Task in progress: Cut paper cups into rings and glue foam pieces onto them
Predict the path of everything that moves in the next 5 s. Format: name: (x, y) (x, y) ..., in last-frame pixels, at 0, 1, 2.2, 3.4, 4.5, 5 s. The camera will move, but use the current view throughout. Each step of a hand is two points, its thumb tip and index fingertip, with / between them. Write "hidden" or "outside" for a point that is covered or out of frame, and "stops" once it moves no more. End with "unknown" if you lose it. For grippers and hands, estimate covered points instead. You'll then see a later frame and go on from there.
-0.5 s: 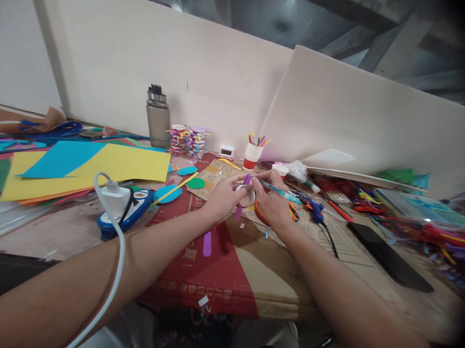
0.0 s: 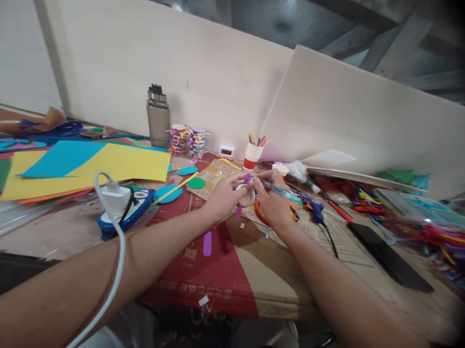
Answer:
white paper cup base with purple foam strips: (246, 195) (246, 195) (236, 190) (231, 189) (231, 184) (234, 175)
teal pen: (281, 192) (281, 192) (272, 182) (283, 141) (263, 145) hidden
left hand: (253, 187)/(255, 176) (253, 187)/(254, 176) (240, 182)/(238, 177) (233, 183)/(230, 176) (232, 185)/(228, 172) (237, 176)/(234, 166)
right hand: (255, 178)/(257, 181) (256, 179)/(258, 182) (260, 182)/(258, 169) (278, 141)/(309, 123) (268, 145)/(281, 132) (244, 166)/(241, 172)

